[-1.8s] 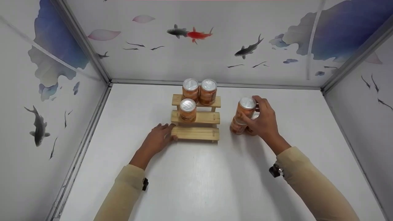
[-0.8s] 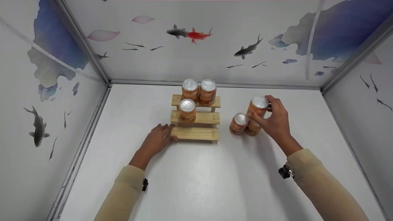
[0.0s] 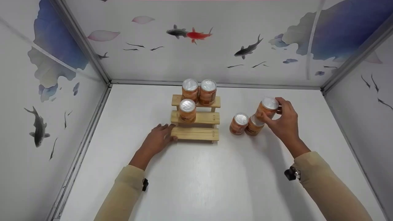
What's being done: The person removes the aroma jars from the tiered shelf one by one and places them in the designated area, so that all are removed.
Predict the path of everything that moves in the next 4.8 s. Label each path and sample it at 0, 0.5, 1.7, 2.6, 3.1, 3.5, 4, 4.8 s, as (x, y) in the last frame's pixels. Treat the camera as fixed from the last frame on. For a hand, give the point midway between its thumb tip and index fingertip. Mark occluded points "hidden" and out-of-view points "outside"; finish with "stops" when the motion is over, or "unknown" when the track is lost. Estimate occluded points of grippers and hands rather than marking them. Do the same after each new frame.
orange aroma jar with silver lid: (268, 109) (272, 109) (278, 110) (276, 117) (274, 121) (273, 123) (272, 124) (272, 126)
right hand: (270, 107) (274, 107) (280, 108) (278, 115) (277, 119) (276, 121) stops

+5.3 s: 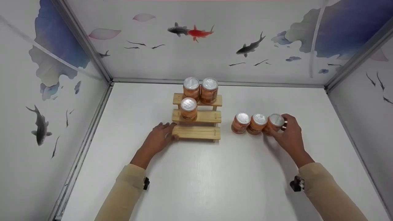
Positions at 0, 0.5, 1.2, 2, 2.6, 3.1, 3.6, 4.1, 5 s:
right hand: (278, 123) (278, 122) (275, 113) (248, 106) (225, 107) (215, 110) (206, 110) (202, 110) (194, 108)

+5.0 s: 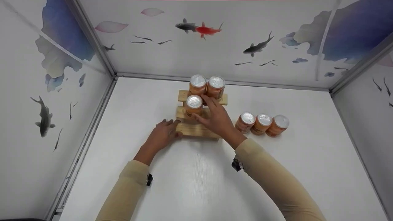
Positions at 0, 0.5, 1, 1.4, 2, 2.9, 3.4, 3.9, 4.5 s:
orange aroma jar with silver lid: (194, 106) (194, 106) (194, 106) (194, 106) (196, 107) (206, 107) (216, 109) (224, 111) (230, 115)
right hand: (200, 106) (198, 106) (197, 106) (196, 105) (197, 106) (208, 107) (218, 108) (226, 111) (232, 114)

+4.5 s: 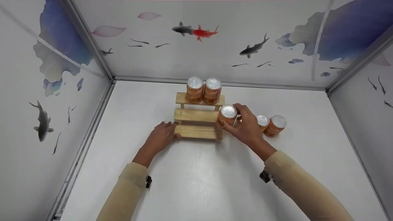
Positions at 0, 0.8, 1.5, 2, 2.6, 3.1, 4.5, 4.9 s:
orange aroma jar with silver lid: (228, 116) (235, 122) (237, 128) (241, 133) (243, 136) stops
right hand: (229, 115) (236, 121) (239, 127) (242, 133) (245, 135) stops

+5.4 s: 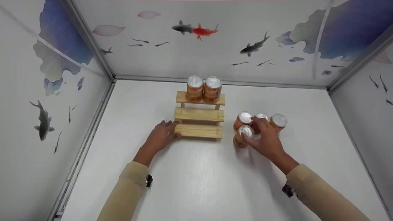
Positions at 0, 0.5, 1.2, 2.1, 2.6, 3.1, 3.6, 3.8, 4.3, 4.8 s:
right hand: (249, 128) (246, 119) (234, 107) (221, 93) (218, 89) stops

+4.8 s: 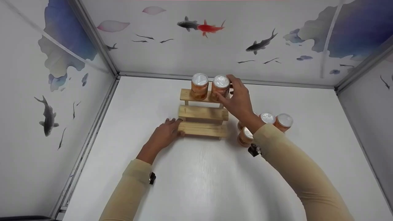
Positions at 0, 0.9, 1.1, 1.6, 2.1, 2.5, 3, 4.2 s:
orange aroma jar with silver lid: (220, 88) (231, 91) (235, 94) (243, 98) (250, 105) (254, 108) (261, 114) (272, 125)
right hand: (223, 86) (233, 90) (237, 91) (246, 96) (252, 102) (256, 106) (265, 112) (276, 124)

